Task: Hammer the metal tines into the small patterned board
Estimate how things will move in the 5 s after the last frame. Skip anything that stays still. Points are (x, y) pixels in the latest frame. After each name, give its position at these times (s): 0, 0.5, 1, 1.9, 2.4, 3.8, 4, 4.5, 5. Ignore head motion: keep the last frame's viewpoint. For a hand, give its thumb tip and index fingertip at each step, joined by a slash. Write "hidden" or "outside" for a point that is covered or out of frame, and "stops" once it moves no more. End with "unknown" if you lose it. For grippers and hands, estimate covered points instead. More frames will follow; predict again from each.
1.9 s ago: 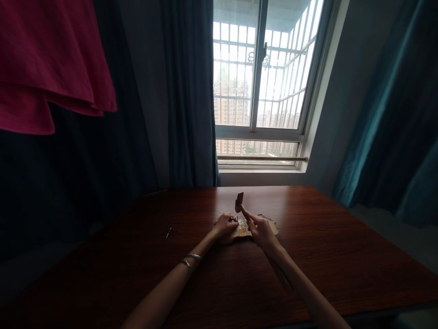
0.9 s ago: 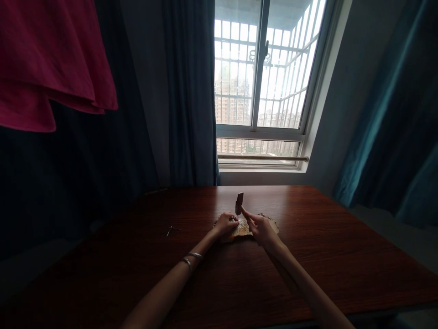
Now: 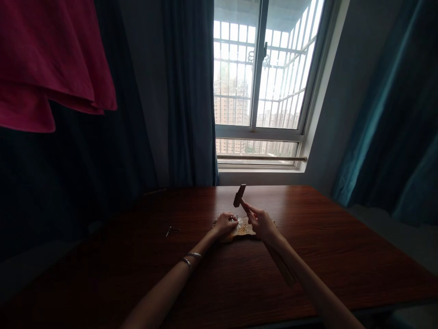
wooden-handled hammer: (242, 202) (242, 207) (242, 206) (241, 203) (240, 209) (242, 202) (242, 206) (240, 211) (243, 210)

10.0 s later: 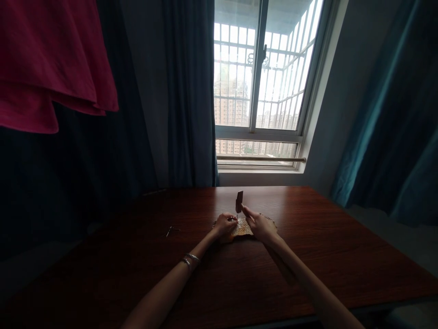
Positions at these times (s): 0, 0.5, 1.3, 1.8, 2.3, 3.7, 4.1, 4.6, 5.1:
wooden-handled hammer: (242, 207) (241, 207) (241, 209) (244, 209) (243, 203) (242, 205) (252, 204) (262, 214) (256, 218)
right hand: (249, 217)/(242, 202) (247, 216)/(240, 203) (246, 217)/(240, 204) (247, 220)/(241, 206) (247, 216)/(242, 202) (246, 216)/(241, 204) (251, 220)/(252, 214) (265, 228)/(266, 231) (262, 233)/(259, 246)

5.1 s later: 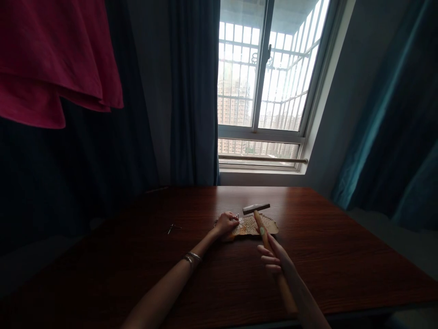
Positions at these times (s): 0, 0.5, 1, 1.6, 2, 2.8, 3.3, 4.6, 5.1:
wooden-handled hammer: (258, 218) (246, 210) (246, 208) (246, 206) (246, 204) (245, 212) (244, 206) (246, 200) (245, 205)
right hand: (264, 233)/(261, 246) (256, 230)/(253, 233) (253, 224)/(252, 231) (252, 222)/(252, 230) (254, 222)/(254, 230) (252, 228)/(255, 237) (252, 222)/(255, 231) (253, 218)/(255, 227) (252, 222)/(254, 231)

